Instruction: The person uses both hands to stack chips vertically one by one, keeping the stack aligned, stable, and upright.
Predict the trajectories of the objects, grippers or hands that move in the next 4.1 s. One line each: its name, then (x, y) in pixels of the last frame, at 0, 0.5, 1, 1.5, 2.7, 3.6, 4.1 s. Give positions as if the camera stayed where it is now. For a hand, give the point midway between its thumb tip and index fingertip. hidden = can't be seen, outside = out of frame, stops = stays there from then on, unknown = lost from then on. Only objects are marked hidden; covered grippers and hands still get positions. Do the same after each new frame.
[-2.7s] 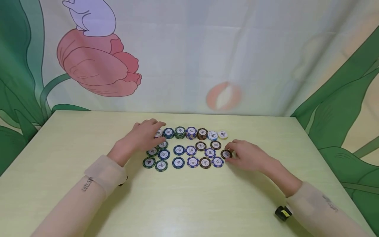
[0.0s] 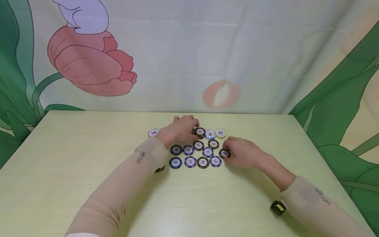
brown poker chip: (224, 153) (223, 148) (212, 139) (206, 135) (201, 132) stops
right hand: (217, 151) (216, 146) (206, 138) (200, 135) (198, 133) (197, 132) (204, 138)

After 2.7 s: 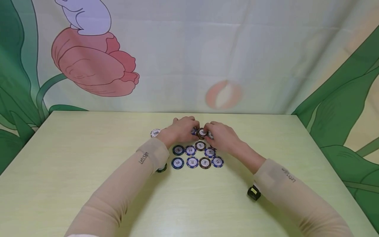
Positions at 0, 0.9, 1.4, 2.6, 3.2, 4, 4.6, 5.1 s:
brown poker chip: (214, 147) (214, 147) (214, 147) (220, 146) (220, 147) (212, 137) (207, 133) (206, 132)
right hand: (200, 133) (199, 132) (206, 138) (213, 145) (215, 147) (208, 137) (201, 132) (202, 134)

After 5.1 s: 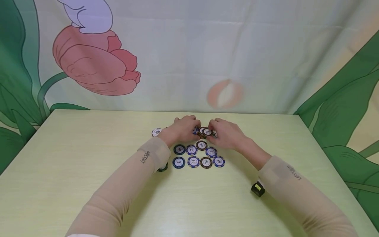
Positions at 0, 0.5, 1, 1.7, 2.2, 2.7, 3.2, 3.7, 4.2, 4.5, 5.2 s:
brown poker chip: (202, 145) (202, 145) (202, 145) (202, 145) (202, 145) (205, 145) (208, 145) (208, 145) (208, 145) (209, 142) (207, 134)
right hand: (203, 133) (201, 131) (201, 132) (200, 131) (200, 139) (202, 142) (203, 142) (203, 144) (205, 145) (204, 141) (202, 134)

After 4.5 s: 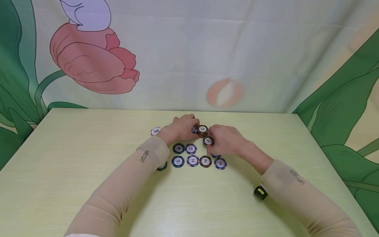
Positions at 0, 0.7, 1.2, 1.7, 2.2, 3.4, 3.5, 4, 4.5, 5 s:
brown poker chip: (208, 141) (206, 133) (204, 131) (204, 130) stops
right hand: (204, 140) (201, 133) (200, 132) (200, 132) (200, 132) (200, 133) (200, 136) (197, 153) stops

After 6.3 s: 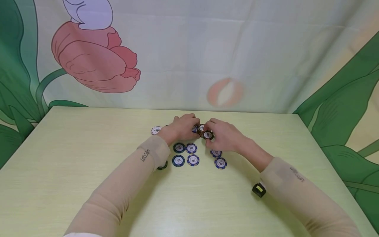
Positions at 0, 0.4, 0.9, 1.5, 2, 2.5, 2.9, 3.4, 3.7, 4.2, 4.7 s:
brown poker chip: (208, 135) (207, 130) (206, 129) stops
left hand: (194, 131) (194, 131) (194, 130) (194, 130) (194, 131) (194, 130) (195, 130) (195, 129) (195, 127) (187, 128) (184, 130)
right hand: (200, 135) (200, 130) (200, 130) (201, 130) (200, 130) (199, 130) (199, 130) (206, 137) (210, 146) (214, 154) (214, 159)

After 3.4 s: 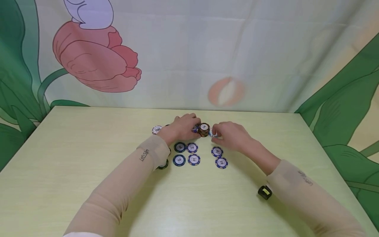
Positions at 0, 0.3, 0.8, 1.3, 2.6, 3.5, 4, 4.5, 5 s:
purple poker chip: (221, 162) (221, 162) (221, 162) (221, 162) (222, 155) (221, 156) (214, 144) (202, 137) (195, 134)
purple poker chip: (217, 151) (217, 151) (217, 151) (217, 151) (208, 147) stops
left hand: (195, 129) (195, 127) (188, 127) stops
right hand: (207, 137) (211, 146) (215, 154) (215, 159) (208, 151) (213, 153) (206, 143) (196, 136) (189, 133)

